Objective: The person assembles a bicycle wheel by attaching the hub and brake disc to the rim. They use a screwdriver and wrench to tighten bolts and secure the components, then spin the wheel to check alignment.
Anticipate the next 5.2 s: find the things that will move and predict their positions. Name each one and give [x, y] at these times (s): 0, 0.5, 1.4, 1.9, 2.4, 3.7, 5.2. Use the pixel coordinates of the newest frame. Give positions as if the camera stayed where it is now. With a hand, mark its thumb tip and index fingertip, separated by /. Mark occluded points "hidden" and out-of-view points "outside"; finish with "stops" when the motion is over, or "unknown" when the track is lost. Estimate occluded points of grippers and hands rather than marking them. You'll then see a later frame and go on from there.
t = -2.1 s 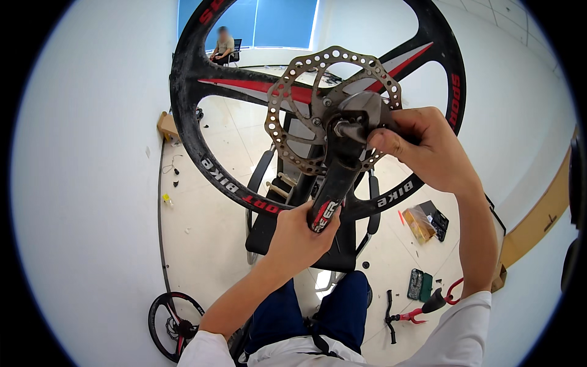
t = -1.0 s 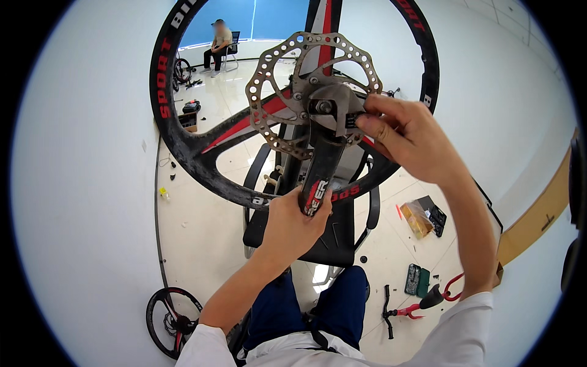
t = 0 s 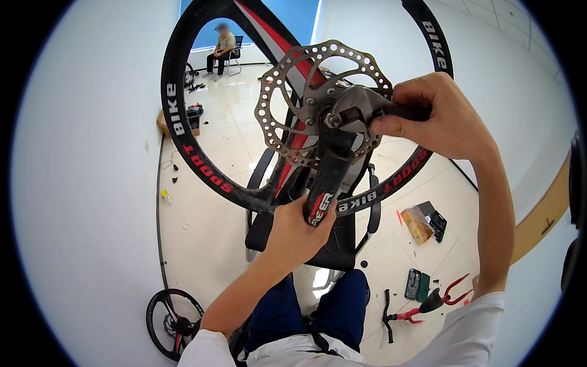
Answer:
adjustable wrench: [378, 111] [386, 107] [368, 119] [361, 119] [356, 116] stops
silver axle nut: [333, 120] [333, 120] [328, 116] [325, 113] hidden [323, 111] [324, 108]
left hand: [335, 206]/[324, 215] [338, 203]/[326, 216] [335, 200]/[323, 211] [330, 198]/[318, 210] [329, 200]/[319, 212] [332, 194]/[320, 211] [333, 190]/[319, 209]
right hand: [377, 126]/[400, 124] [374, 128]/[399, 129] [364, 133]/[384, 138] [356, 121]/[382, 138] [354, 124]/[378, 132] [353, 125]/[383, 137] [346, 115]/[394, 139]

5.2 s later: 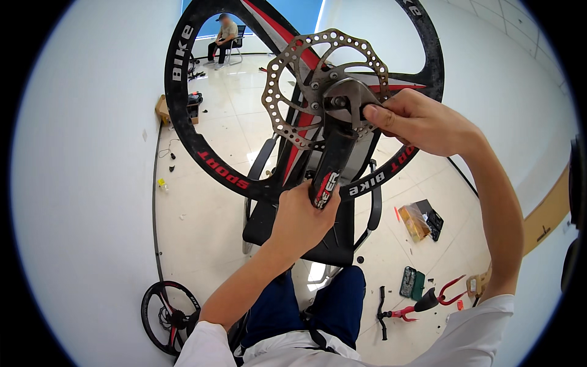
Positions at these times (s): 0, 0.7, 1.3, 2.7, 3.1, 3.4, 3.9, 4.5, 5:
black and red bicycle wheel with brake disc and fork: [316, 84] [320, 86] [326, 86] [341, 94] [347, 88] [349, 93] stops
adjustable wrench: [369, 109] [369, 107] [374, 111] [369, 85] [357, 123] [357, 151] [356, 140] [373, 167] [372, 166]
silver axle nut: [338, 102] [341, 104] [345, 100] hidden hidden [370, 115] [371, 113] stops
left hand: [339, 188]/[324, 207] [338, 191]/[325, 207] [342, 186]/[326, 202] [354, 197]/[336, 210] [353, 193]/[336, 207] [353, 192]/[335, 206] [354, 189]/[336, 204] [358, 198]/[349, 190] [354, 198]/[348, 189]
right hand: [360, 111]/[407, 139] [362, 99]/[403, 133] [369, 106]/[405, 144] [393, 115]/[429, 76] [376, 130]/[383, 114] [387, 135]/[380, 115] [385, 131]/[380, 111] [400, 136]/[382, 122] [391, 133]/[382, 114]

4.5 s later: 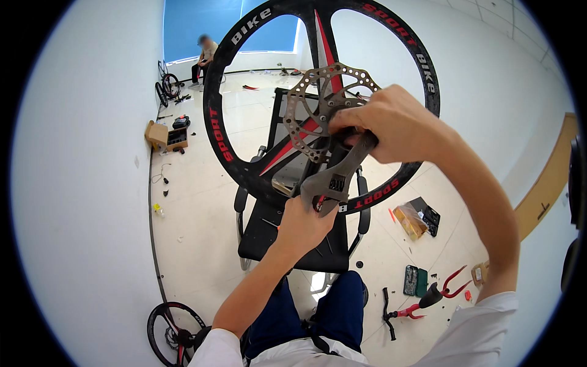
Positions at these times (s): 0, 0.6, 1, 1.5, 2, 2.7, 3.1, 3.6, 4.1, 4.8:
black and red bicycle wheel with brake disc and fork: [326, 106] [322, 105] [319, 105] [312, 102] [306, 102] [301, 104] [301, 103] [295, 101] stops
adjustable wrench: [344, 171] [343, 170] [342, 159] [355, 118] [346, 113] [357, 102] [326, 117] [328, 115] [314, 149] [343, 131]
silver axle nut: [336, 119] [335, 118] [335, 117] hidden hidden [320, 118] [317, 118] [313, 117] stops
left hand: [337, 202]/[329, 196] [334, 202]/[327, 195] [332, 195]/[320, 205] [327, 193]/[314, 210] [323, 194]/[309, 214] [322, 194]/[309, 213] [322, 194]/[308, 214] [318, 193]/[305, 214] stops
right hand: [367, 138]/[347, 128] [359, 136]/[346, 120] [353, 123]/[356, 107] [365, 98]/[379, 89] [360, 103]/[372, 90] [361, 105]/[374, 90] [340, 117]/[341, 91] [342, 112]/[343, 86] [320, 125]/[316, 107] [334, 117]/[348, 93]

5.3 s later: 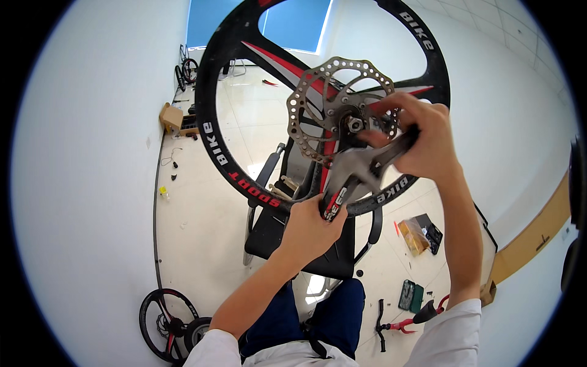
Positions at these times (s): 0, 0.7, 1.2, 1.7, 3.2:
adjustable wrench: [377, 160] [389, 162] [364, 175] [374, 252] [361, 242]
left hand: [347, 200]/[332, 215] [349, 207]/[338, 211] [347, 206]/[341, 200] [332, 198]/[320, 214] [330, 212]/[321, 231]
right hand: [367, 136]/[383, 114] [387, 137]/[384, 101] [378, 138]/[366, 117] [364, 253]/[368, 252] [443, 158]/[427, 172]

